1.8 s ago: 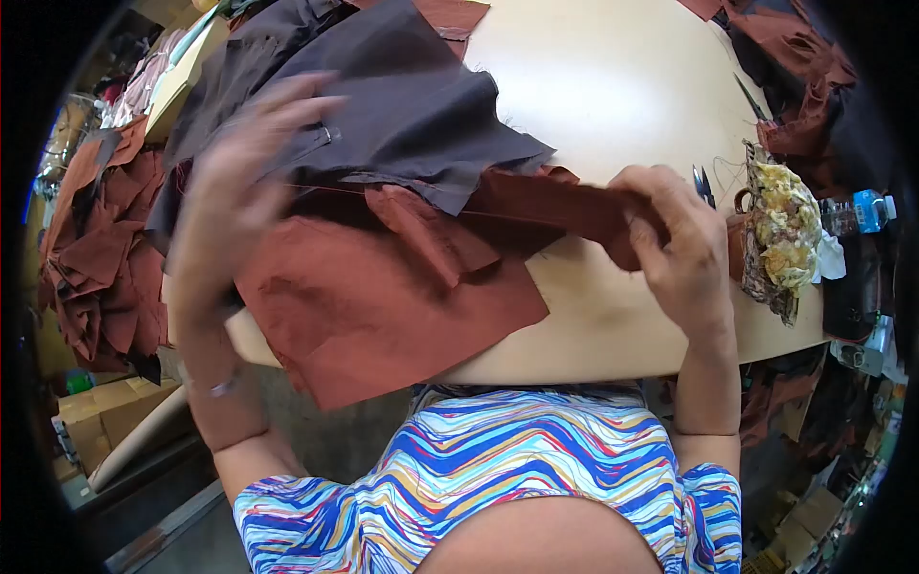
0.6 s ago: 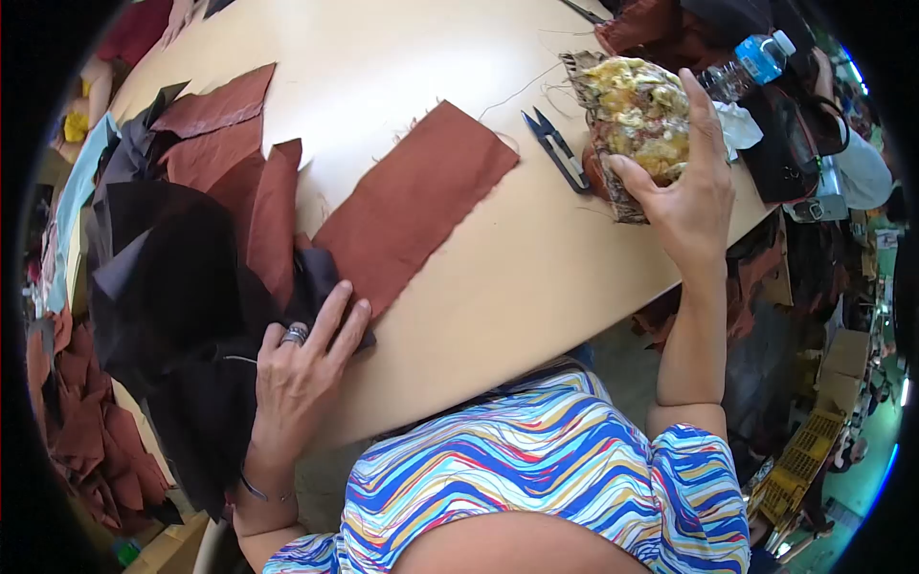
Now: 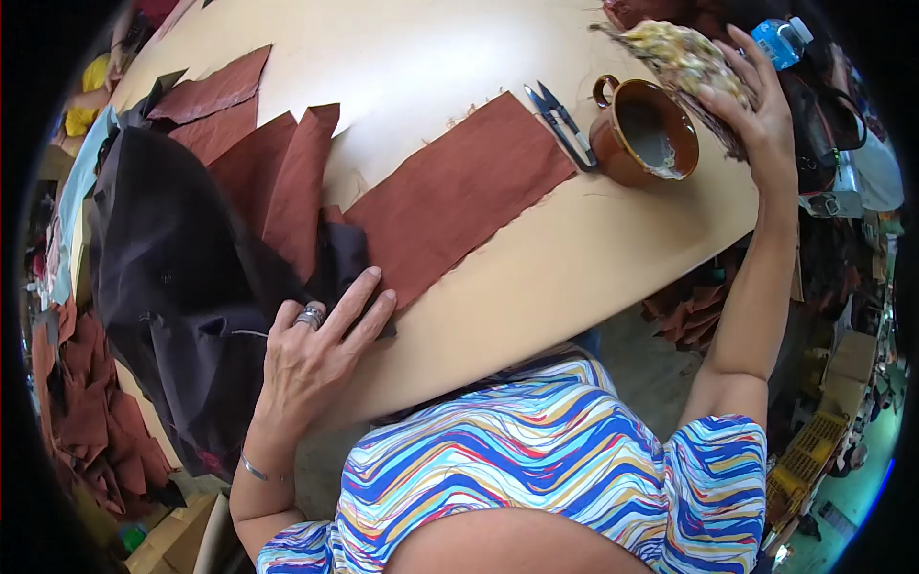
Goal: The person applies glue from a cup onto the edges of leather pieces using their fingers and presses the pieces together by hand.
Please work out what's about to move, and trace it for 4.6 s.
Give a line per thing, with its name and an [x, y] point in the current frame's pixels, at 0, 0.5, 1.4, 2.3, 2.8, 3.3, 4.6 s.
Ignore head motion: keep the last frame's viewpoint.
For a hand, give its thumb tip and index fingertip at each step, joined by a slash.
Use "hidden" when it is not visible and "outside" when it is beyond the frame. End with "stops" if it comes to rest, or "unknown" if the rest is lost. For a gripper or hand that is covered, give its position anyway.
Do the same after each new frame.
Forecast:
glue-crusted cardboard lid: [686, 72] [640, 53] [652, 63] stops
left hand: [350, 330]/[386, 291] [346, 327]/[383, 287] [342, 335]/[388, 290] [352, 309]/[368, 262] [355, 326]/[363, 291] [349, 324]/[356, 315] [348, 327]/[353, 317]
right hand: [709, 86]/[724, 33] [630, 47]/[641, 8] [643, 198]/[652, 133] [554, 160]/[508, 122] [521, 166]/[509, 134] [537, 160]/[493, 120] [520, 228]/[459, 205]

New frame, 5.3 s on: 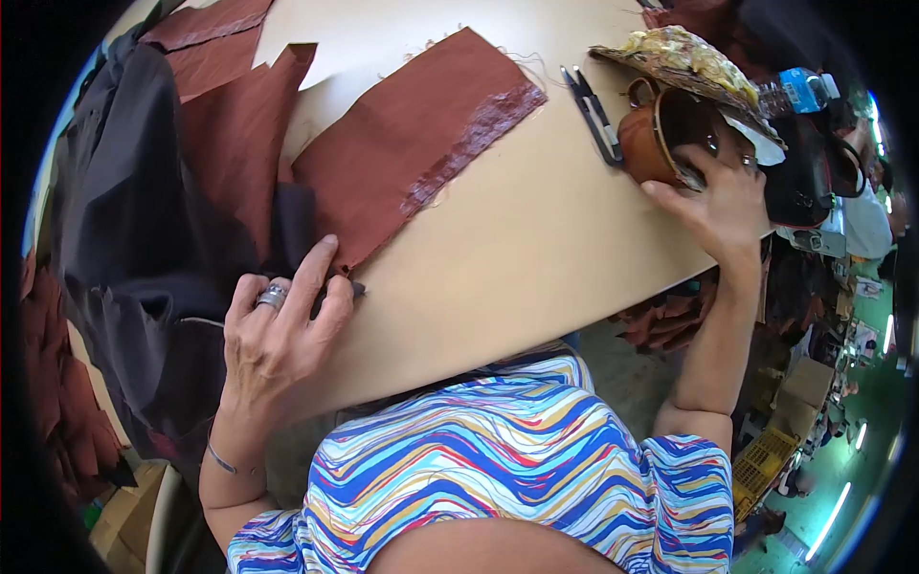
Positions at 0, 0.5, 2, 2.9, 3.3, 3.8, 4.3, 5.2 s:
black thread snips: [592, 115] [592, 115] [592, 115] [592, 115] [592, 115] [592, 115] [564, 90] [576, 148]
left hand: [320, 295]/[329, 281] [316, 306]/[341, 281] [327, 315]/[329, 309] [327, 320]/[332, 291] [325, 322]/[332, 290] [318, 323]/[321, 297] [310, 320]/[314, 301] [325, 283]/[331, 233]
right hand: [655, 189]/[684, 154] [525, 246]/[483, 192] [463, 222]/[409, 178] [447, 239]/[388, 204] [403, 285]/[353, 263] [429, 258]/[376, 247] [580, 116]/[571, 37] [591, 189]/[594, 99]

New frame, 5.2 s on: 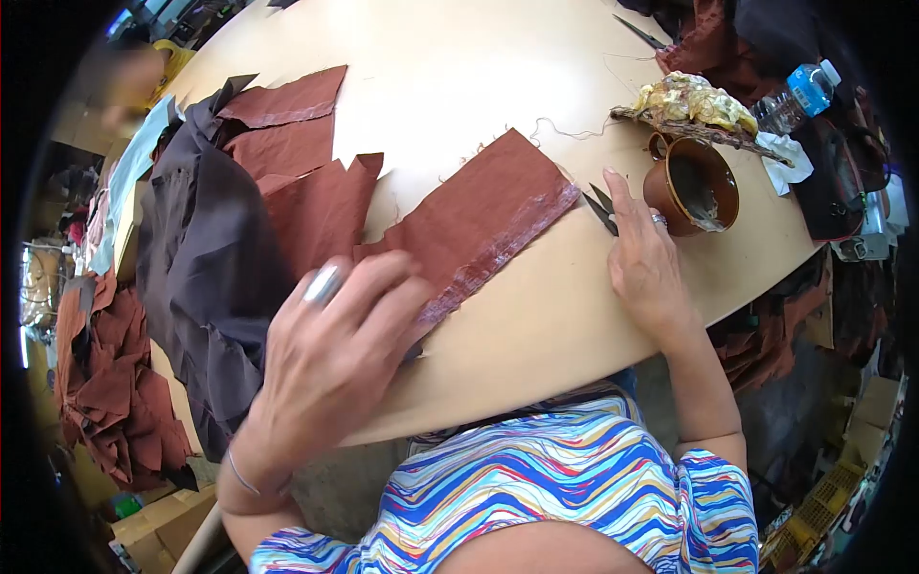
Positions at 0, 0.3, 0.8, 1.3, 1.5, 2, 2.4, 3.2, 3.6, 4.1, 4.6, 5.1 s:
rust-brown and dark fabric garment: [287, 265] [287, 265] [287, 265] [287, 265] [287, 265] [287, 265] [301, 255] [289, 246] [325, 288] stops
black thread snips: [605, 211] [638, 228] [626, 200] [590, 194] [510, 204] [537, 225] [631, 262] [596, 185] [661, 272] [700, 259] [689, 260] [702, 269]
long loose thread: [563, 131] [577, 133] [591, 78] [497, 99] [477, 112] [561, 141] [606, 161] [577, 149] [555, 141] hidden hidden hidden
left hand: [411, 328]/[415, 294] [540, 127]/[517, 115] [560, 55]/[553, 74] outside/[529, 11] outside/[549, 5] [522, 18]/[515, 24] [575, 179]/[571, 168] [588, 157]/[574, 147] [493, 136]/[491, 126] [158, 394]/[168, 388] [258, 494]/[261, 493] [201, 450]/[196, 443]
right hand: [625, 244]/[612, 166] [653, 262]/[648, 182] [626, 213]/[641, 142] [584, 207]/[599, 145] [500, 212]/[508, 151] [525, 228]/[532, 180] [623, 268]/[629, 223] [590, 186]/[604, 148] [649, 272]/[672, 222] [694, 264]/[715, 237] [681, 258]/[692, 224] [444, 356]/[361, 347]

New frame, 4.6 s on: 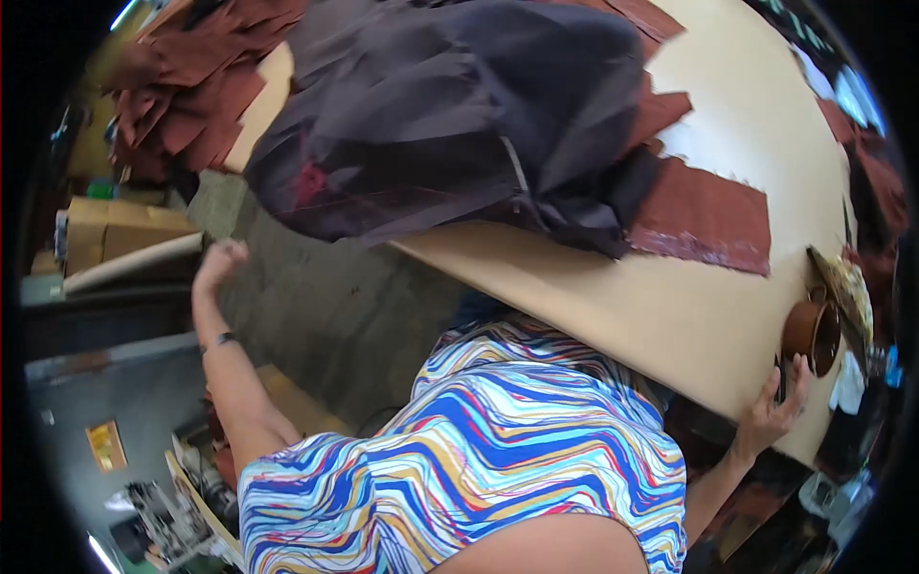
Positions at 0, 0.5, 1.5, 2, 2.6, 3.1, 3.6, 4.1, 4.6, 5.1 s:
rust-brown and dark fabric garment: [495, 136] [495, 136] [481, 139] [491, 117] [244, 25] [518, 75] [558, 116] [542, 110] [556, 104] outside
left hand: [240, 253]/[243, 255] [281, 138]/[280, 128] [262, 253]/[258, 254] [330, 189]/[344, 145] unknown
right hand: [778, 371]/[803, 357] [651, 277]/[649, 205] [633, 243]/[602, 154] [650, 221]/[628, 137] [776, 239]/[833, 189] [785, 260]/[825, 219] [776, 174]/[794, 113] [734, 133]/[739, 86] unknown

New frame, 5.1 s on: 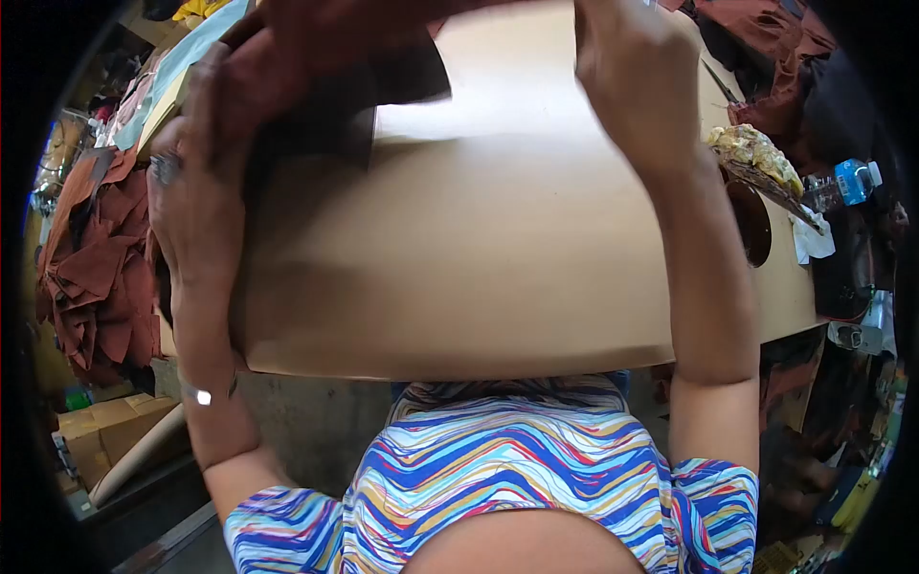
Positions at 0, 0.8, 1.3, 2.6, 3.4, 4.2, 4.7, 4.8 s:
rust-brown and dark fabric garment: [309, 86] [368, 167] [336, 181] [424, 164] [376, 181] [372, 172] [361, 179] [362, 179]
black thread snips: [728, 303] [728, 303] [705, 295] [720, 303] [762, 296] stops
left hand: [222, 163]/[252, 116] [466, 237]/[498, 205] [617, 206]/[621, 196] [626, 243]/[668, 229] [472, 216]/[497, 202] [460, 192]/[474, 153] [439, 235]/[471, 207] [446, 248]/[482, 215]
right hand: [604, 18]/outside [675, 278]/[673, 229] [712, 322]/[716, 272] [704, 299]/[739, 269] [645, 221]/[619, 164] [737, 117]/[719, 70] [650, 152]/[617, 103] [653, 165]/[617, 117]

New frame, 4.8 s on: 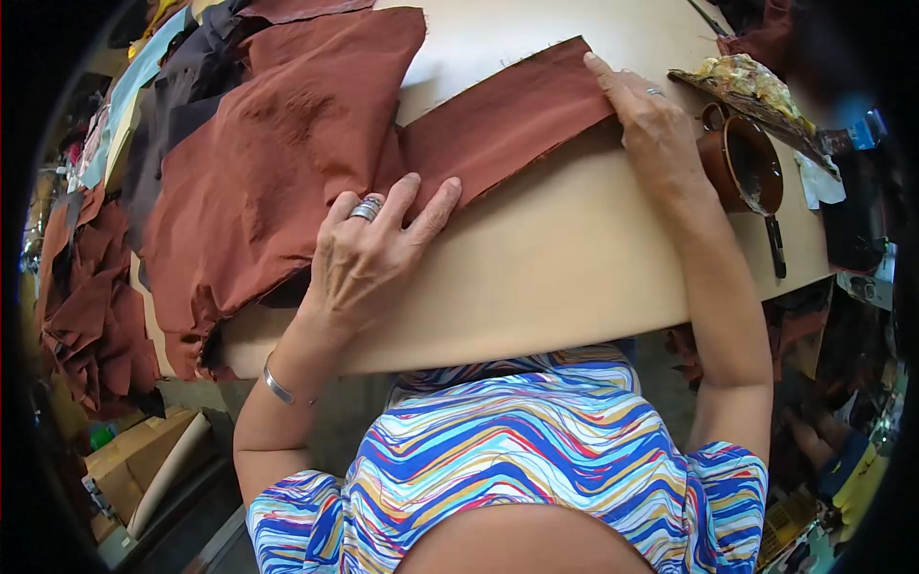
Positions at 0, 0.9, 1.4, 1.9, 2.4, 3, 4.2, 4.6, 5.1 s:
rust-brown and dark fabric garment: [302, 165] [337, 160] stops
left hand: [407, 223]/[441, 180] [423, 223]/[456, 182] [421, 222]/[461, 180] [421, 222]/[471, 178] [421, 226]/[467, 179] stops
right hand: [639, 101]/[589, 50] [726, 217]/[746, 166] [750, 250]/[778, 223] [650, 158]/[626, 109] [651, 143]/[640, 103] [704, 170]/[676, 115] [641, 198]/[611, 156] [612, 176]/[583, 130] [594, 190]/[565, 144]

